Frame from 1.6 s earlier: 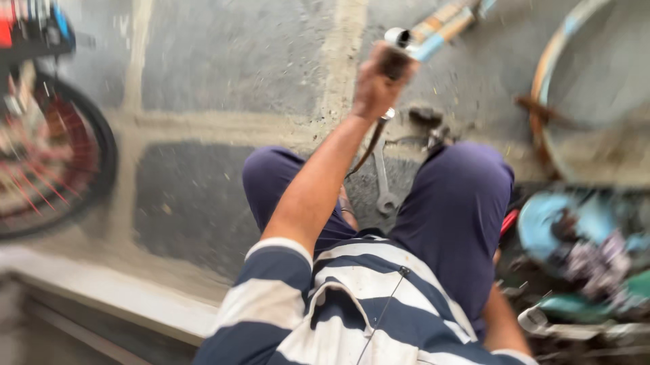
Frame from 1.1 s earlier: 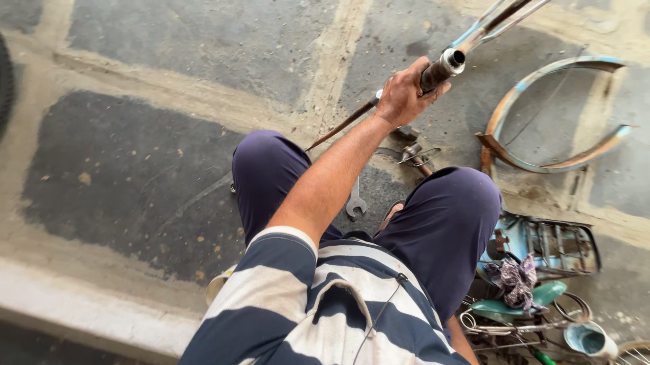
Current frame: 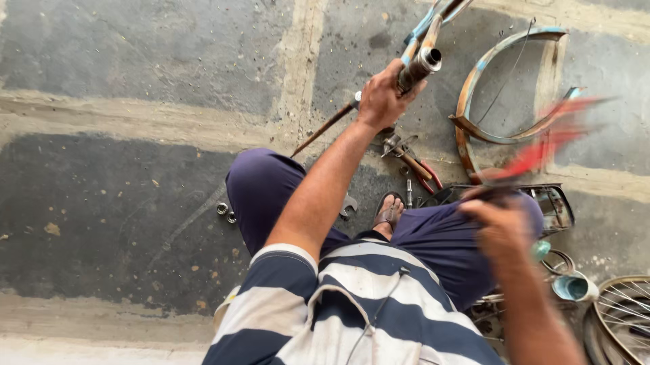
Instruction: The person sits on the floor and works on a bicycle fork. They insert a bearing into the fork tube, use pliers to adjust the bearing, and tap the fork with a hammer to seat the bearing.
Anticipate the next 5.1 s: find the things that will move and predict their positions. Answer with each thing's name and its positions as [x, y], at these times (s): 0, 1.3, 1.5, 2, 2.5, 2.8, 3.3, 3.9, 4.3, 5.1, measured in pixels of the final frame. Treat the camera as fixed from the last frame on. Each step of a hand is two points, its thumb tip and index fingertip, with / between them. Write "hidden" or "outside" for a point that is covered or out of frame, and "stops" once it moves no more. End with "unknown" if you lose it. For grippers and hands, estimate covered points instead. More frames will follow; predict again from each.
red pliers with black grips: [530, 157] [465, 67] [466, 64] [471, 77] [471, 72] [472, 59] [471, 56] [476, 56] [462, 68] [470, 55]
left hand: [420, 78]/[405, 71] [399, 92]/[389, 75] [400, 92]/[390, 74] [399, 89]/[389, 76] [403, 89]/[390, 75] [404, 87]/[389, 74] [404, 88]/[389, 77] stops
right hand: [473, 205]/[483, 180] [478, 97]/[490, 65] [480, 89]/[496, 57] [484, 106]/[505, 103] [492, 103]/[509, 105] [485, 74]/[511, 70] [485, 74]/[506, 65] [495, 68]/[514, 70] [476, 88]/[490, 68] [482, 70]/[504, 55]

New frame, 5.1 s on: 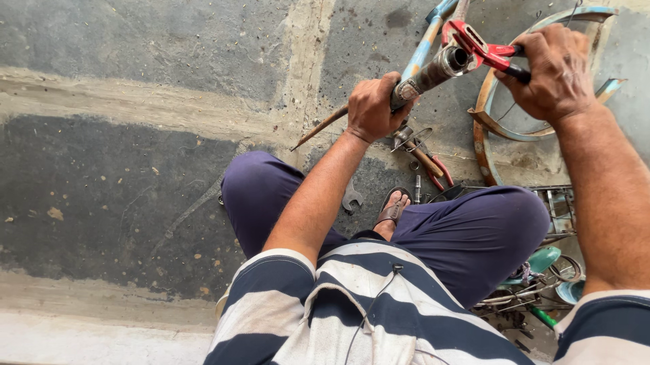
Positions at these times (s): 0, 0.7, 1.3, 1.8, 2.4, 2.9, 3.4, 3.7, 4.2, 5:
red pliers with black grips: [487, 56] [484, 65] [486, 64] [491, 87] [488, 74] [485, 86] [487, 91] [487, 60] [489, 66] [482, 66]
right hand: [499, 74]/[524, 58] [500, 78]/[521, 56] [504, 74]/[527, 63] [504, 113]/[526, 111] [508, 102]/[539, 94] [502, 116]/[531, 112] [501, 127]/[531, 127] [523, 80]/[548, 79] [507, 85]/[538, 58] [505, 76]/[533, 64]

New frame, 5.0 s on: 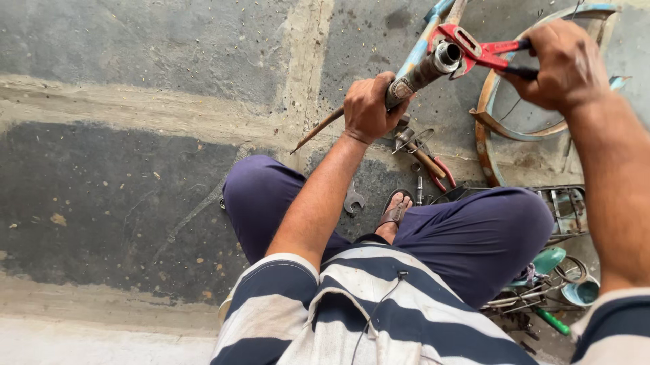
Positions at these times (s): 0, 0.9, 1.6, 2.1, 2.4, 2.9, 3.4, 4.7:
rusty blue bicycle frame with fork: [415, 79] [416, 73] [415, 75] [408, 69] [414, 78] [416, 78] [418, 78] [449, 35]
red pliers with black grips: [481, 56] [485, 83] [477, 34] [478, 36] [483, 71] [482, 37] [488, 56] [382, 149]
left hand: [412, 92]/[394, 78] [408, 91]/[393, 76] [411, 91]/[393, 75] [405, 83]/[388, 71] [408, 89]/[389, 79] [409, 93]/[386, 91] [412, 94]/[387, 93] [449, 74]/[411, 74]
right hand: [505, 65]/[534, 53] [503, 126]/[532, 126] [512, 28]/[529, 7] [518, 40]/[536, 43] [504, 105]/[536, 101] [515, 25]/[533, 11] [526, 60]/[549, 63] [349, 141]/[358, 132]

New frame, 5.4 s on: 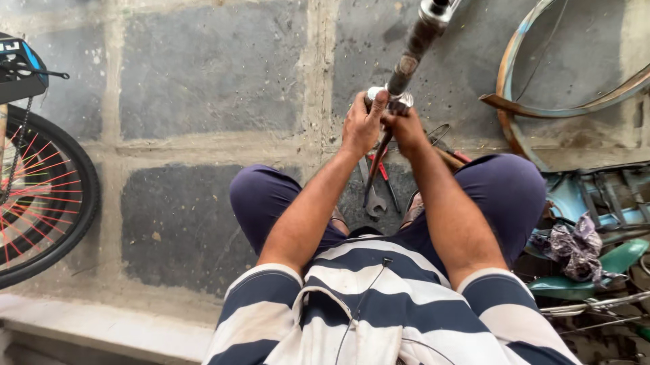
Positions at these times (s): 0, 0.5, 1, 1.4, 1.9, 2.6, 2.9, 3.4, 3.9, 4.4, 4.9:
rusty blue bicycle frame with fork: [410, 59] [385, 42] [437, 30] outside outside [401, 22] [394, 90] [390, 138] [402, 95] [416, 61] [420, 59]
red pliers with black grips: [378, 168] [378, 168] [378, 168] [378, 168] [378, 168] [378, 168] [378, 168] [378, 168] [378, 168] [398, 160] [420, 151]
left hand: [385, 99]/[379, 103] [363, 62]/[385, 81] [398, 42]/[409, 71] [440, 73]/[421, 51] [423, 66]/[413, 50] [416, 61]/[393, 29] [407, 100]/[391, 74] unknown
right hand: [384, 115]/[385, 114] [378, 121]/[382, 108] [408, 98]/[418, 83] [427, 64]/[427, 49] [428, 62]/[433, 54] [383, 105]/[391, 92] [379, 134]/[391, 117] [376, 151]/[385, 135] [405, 183]/[415, 176] [374, 170]/[387, 157] [382, 165]/[396, 158]

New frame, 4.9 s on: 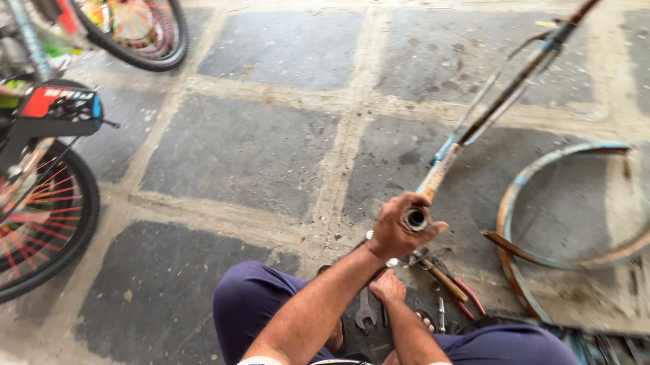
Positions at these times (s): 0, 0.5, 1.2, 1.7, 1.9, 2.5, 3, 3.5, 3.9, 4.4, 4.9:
rusty blue bicycle frame with fork: [418, 206] [413, 211] [414, 217] [416, 219] [415, 218] [418, 221] [408, 220] [411, 220] [409, 221] [409, 217] [414, 223]
red pliers with black grips: [414, 281] [434, 279] [421, 235] [434, 224] [439, 223] [443, 238] [434, 214] [438, 216] [444, 220] [458, 236] [446, 225]
left hand: [445, 227]/[430, 205] [437, 235]/[423, 218] [443, 256]/[426, 199] [446, 239]/[416, 200] [445, 238]/[414, 201] [443, 243]/[426, 204] [440, 236]/[402, 202] [444, 235]/[405, 201] [441, 233]/[410, 200] [431, 230]/[423, 198] [443, 236]/[417, 206]
right hand: [375, 276]/[389, 272] [431, 311]/[429, 302] [472, 269]/[487, 236] [489, 245]/[499, 212] [488, 239]/[510, 225] [501, 276]/[526, 279] [482, 222]/[488, 203] [479, 225]/[486, 203] [493, 221]/[500, 215] [513, 257]/[533, 268] [490, 238]/[498, 221]

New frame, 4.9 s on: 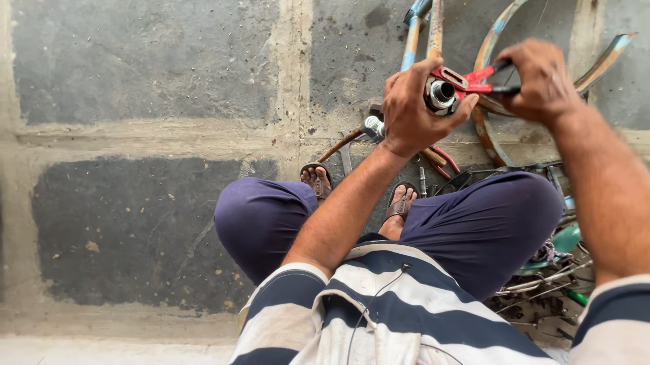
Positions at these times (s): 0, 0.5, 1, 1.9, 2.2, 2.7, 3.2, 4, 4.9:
rusty blue bicycle frame with fork: [435, 89] [428, 80] [419, 74] [411, 93] [395, 79] [423, 37] [428, 37] [404, 44] [479, 2]
red pliers with black grips: [468, 84] [463, 75] [463, 82] [417, 143] [387, 136] [397, 172] stops
left hand: [473, 102]/[441, 65] [465, 88]/[432, 49] [456, 90]/[439, 46] [414, 132]/[385, 115] [402, 121]/[374, 97] [427, 111]/[400, 63] [435, 105]/[384, 81] [424, 110]/[366, 75] [454, 108]/[439, 34]
right hand: [492, 88]/[506, 67] [500, 71]/[508, 58] [506, 95]/[526, 95] [382, 141]/[378, 150] [368, 150]/[385, 137] [384, 110]/[383, 114] [384, 102]/[381, 98] [389, 128]/[395, 109] [438, 142]/[399, 103]

